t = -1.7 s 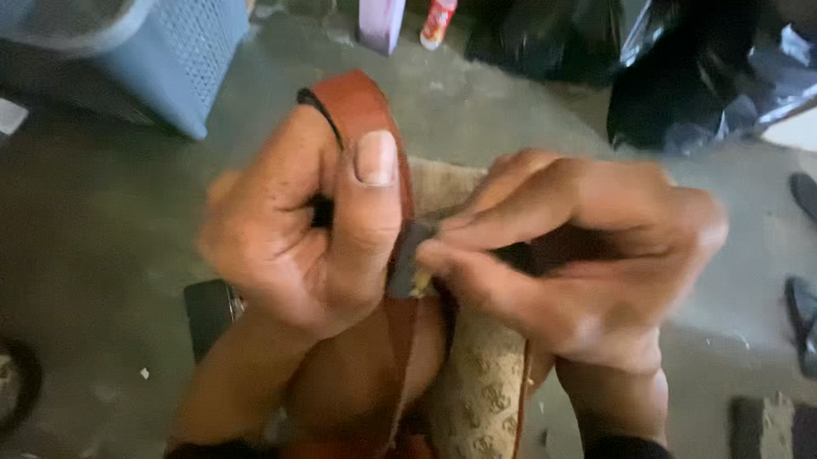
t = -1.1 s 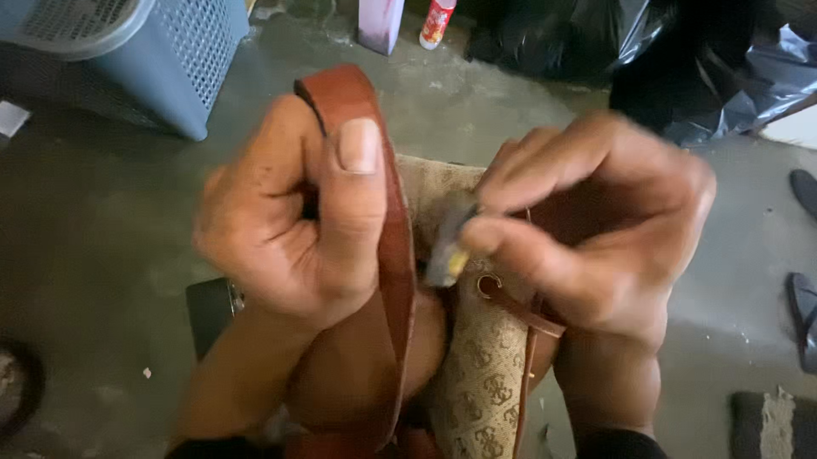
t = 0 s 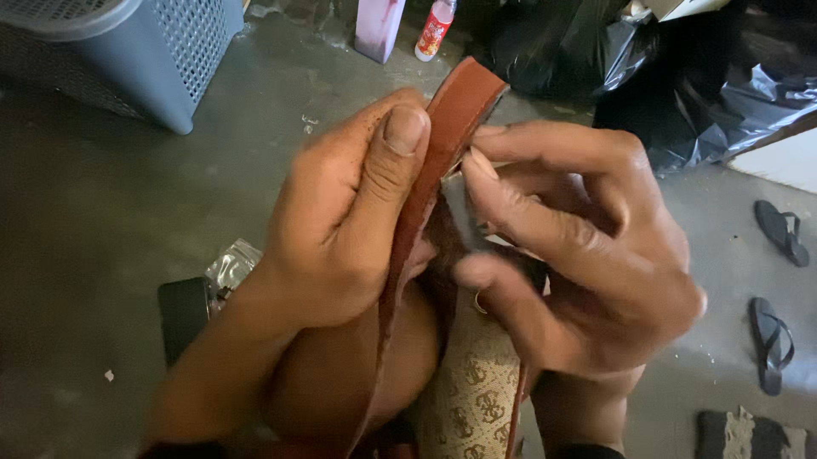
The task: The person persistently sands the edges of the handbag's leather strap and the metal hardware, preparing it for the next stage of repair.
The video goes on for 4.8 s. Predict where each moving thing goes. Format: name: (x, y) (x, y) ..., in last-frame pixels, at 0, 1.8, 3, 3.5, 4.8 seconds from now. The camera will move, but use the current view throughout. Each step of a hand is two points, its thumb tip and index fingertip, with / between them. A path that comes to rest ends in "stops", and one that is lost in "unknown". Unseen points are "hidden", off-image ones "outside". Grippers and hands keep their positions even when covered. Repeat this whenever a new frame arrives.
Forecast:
handbag with brown leather strap: (415, 214) (391, 245) (405, 238) (411, 228) (402, 280)
folded gray sandpaper: (461, 212) (413, 194) (440, 212) (469, 190) (427, 235)
left hand: (414, 115)/(407, 196) (421, 132)/(415, 205) (426, 121)/(397, 201) (427, 131)/(406, 206) (434, 144)/(433, 213)
right hand: (468, 244)/(478, 172) (454, 244)/(424, 213) (650, 276)/(677, 256) (453, 252)/(461, 223) (466, 223)/(423, 233)

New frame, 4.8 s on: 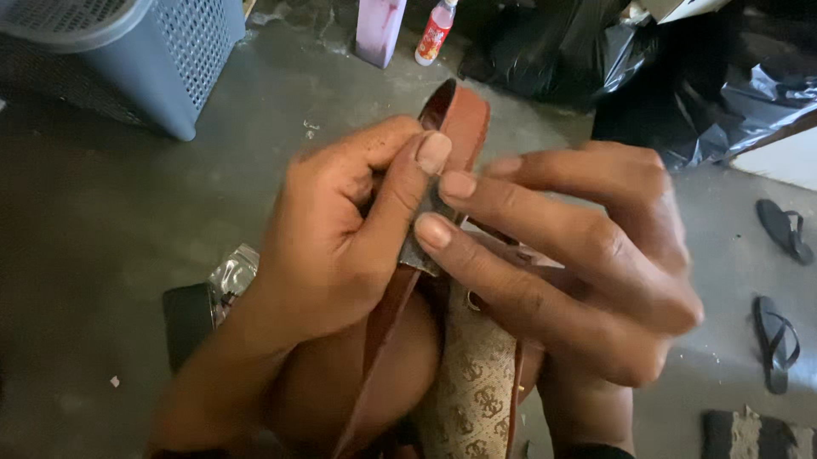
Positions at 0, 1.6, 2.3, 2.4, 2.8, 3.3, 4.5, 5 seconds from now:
handbag with brown leather strap: (403, 274) (406, 230) (414, 231) (413, 224) (410, 228) (403, 204) (433, 205) (454, 214)
folded gray sandpaper: (426, 229) (452, 188) (545, 194) (587, 176) (462, 241) (541, 228) (431, 238) (455, 245)
left hand: (433, 144)/(432, 211) (418, 141)/(403, 213) (416, 132)/(383, 212) (417, 129)/(386, 209) (414, 129)/(381, 208) (398, 113)/(397, 210) (436, 124)/(407, 205) (453, 137)/(420, 211)
right hand: (463, 217)/(423, 228) (457, 273)/(426, 243) (567, 191)/(568, 191) (594, 175)/(599, 167) (504, 223)/(487, 238) (537, 260)/(568, 238) (446, 224)/(528, 185) (445, 235)/(563, 205)

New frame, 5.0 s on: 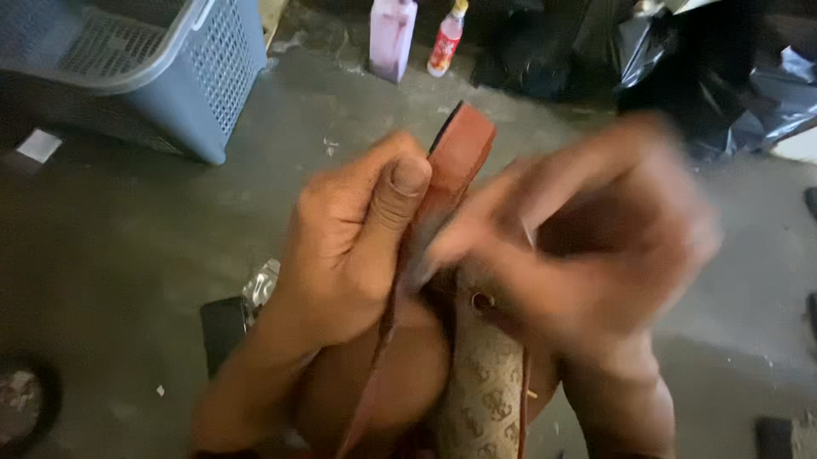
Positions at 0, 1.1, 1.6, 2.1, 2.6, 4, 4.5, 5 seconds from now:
handbag with brown leather strap: (424, 227) (404, 236) (407, 229) (415, 241) (420, 238) (399, 230) (410, 238) (419, 236)
folded gray sandpaper: (424, 255) (382, 304) (408, 268) (460, 211) (393, 307) (459, 218) (435, 232) (399, 297)
left hand: (413, 161)/(397, 225) (391, 160)/(382, 226) (401, 172)/(388, 233) (404, 180)/(385, 242) (410, 175)/(400, 236) (387, 161)/(387, 237) (404, 171)/(380, 235) (409, 173)/(394, 231)
right hand: (417, 246)/(517, 214) (399, 283)/(479, 260) (451, 226)/(532, 233) (449, 248)/(515, 252) (437, 245)/(491, 246) (480, 204)/(574, 180) (433, 239)/(525, 217) (435, 247)/(511, 216)

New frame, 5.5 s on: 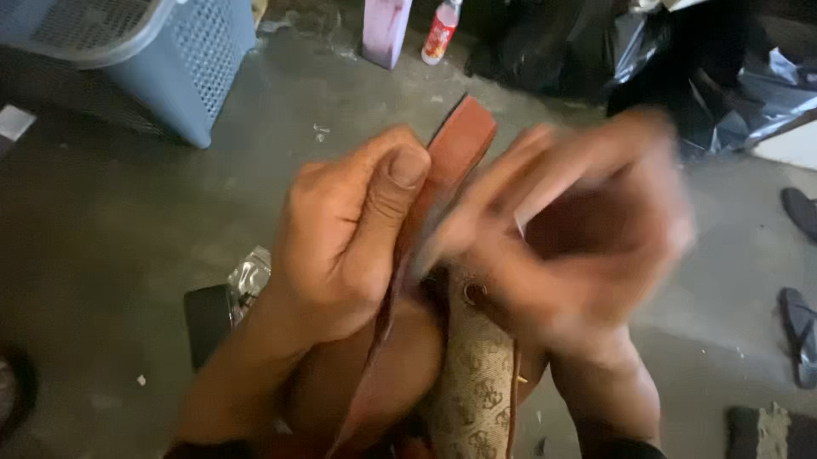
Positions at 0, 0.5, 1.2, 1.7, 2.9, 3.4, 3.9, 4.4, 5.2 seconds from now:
handbag with brown leather strap: (414, 229) (423, 236) (414, 238) (410, 239) (406, 216) (376, 191) (402, 197) (428, 204) (450, 211)
folded gray sandpaper: (426, 242) (470, 199) (394, 297) (426, 258) (570, 100) (548, 104) (465, 195) (485, 185) (491, 199)
left hand: (414, 165)/(391, 229) (411, 171)/(383, 236) (404, 177)/(383, 243) (408, 188)/(396, 245) (378, 162)/(371, 245) (357, 128)/(365, 230) (419, 148)/(429, 208) (432, 242)/(454, 214) (409, 280)/(437, 218)
right hand: (439, 220)/(532, 203) (450, 223)/(532, 215) (422, 269)/(494, 241) (447, 227)/(538, 213) (598, 82)/(601, 43) (568, 86)/(561, 70) (488, 186)/(478, 171) (496, 170)/(505, 167) (509, 188)/(502, 181)

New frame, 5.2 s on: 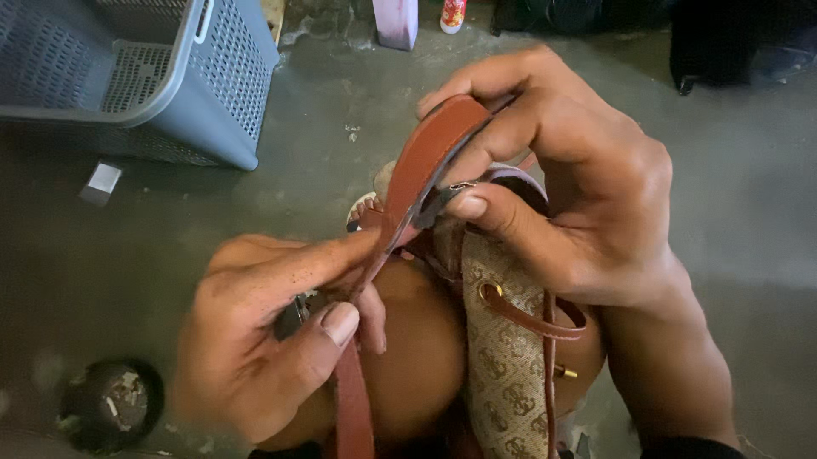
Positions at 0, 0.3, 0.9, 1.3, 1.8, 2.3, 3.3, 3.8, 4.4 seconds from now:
handbag with brown leather strap: (394, 227) (392, 227) (386, 239) (417, 240) (427, 254) (427, 255) (397, 256) (418, 274) (430, 279)
folded gray sandpaper: (440, 204) (441, 209) (443, 216) (446, 191) (459, 203) (465, 195) (513, 217) (428, 337) (434, 343)
left hand: (351, 313)/(392, 232) (334, 306)/(408, 232) (320, 301)/(418, 246) (396, 347)/(435, 231) (388, 353)/(465, 247) (381, 340)/(397, 229) (362, 226)/(387, 243) (384, 251)/(415, 255) (397, 258)/(406, 249)
right hand: (455, 190)/(456, 179) (457, 192)/(457, 181) (458, 198)/(452, 179) (459, 170)/(466, 154) (465, 177)/(473, 167) (460, 189)/(482, 174) (525, 200)/(536, 178) (440, 354)/(447, 294) (451, 336)/(467, 233)

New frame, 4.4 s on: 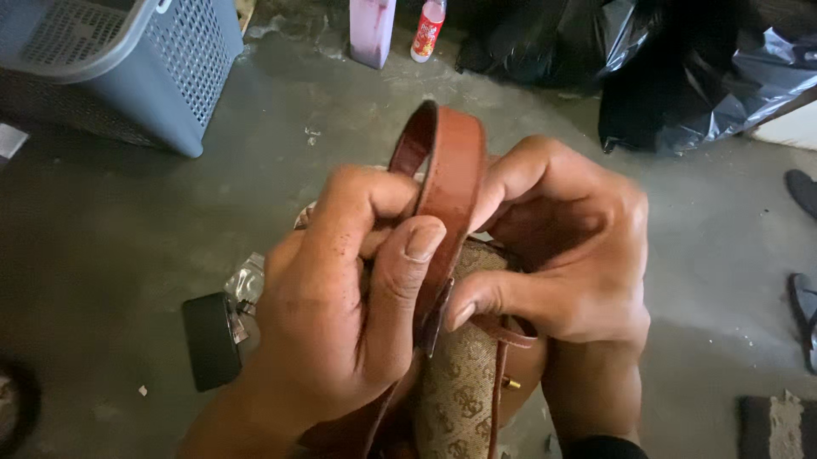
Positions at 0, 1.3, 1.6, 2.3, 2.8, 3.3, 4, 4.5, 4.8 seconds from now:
handbag with brown leather strap: (442, 255) (425, 244) (421, 243) (401, 256) (399, 251) (394, 257) (401, 264) (386, 263) (387, 273)
folded gray sandpaper: (438, 316) (436, 274) (461, 224) (402, 304) (434, 234) (403, 284) (439, 232) (393, 289) (415, 264)
left hand: (420, 230)/(416, 229) (401, 221)/(403, 230) (390, 222)/(390, 229) (381, 221)/(384, 224) (380, 216)/(380, 232) (379, 207)/(380, 228) (370, 223)/(374, 238) (367, 220)/(376, 235) (367, 236)/(384, 244)
right hand: (457, 309)/(476, 219) (455, 264)/(474, 230) (452, 248)/(474, 228) (438, 240)/(460, 238) (420, 260)/(460, 237) (417, 246)/(452, 239) (426, 249)/(464, 238) (423, 252)/(468, 230) (418, 273)/(461, 238)

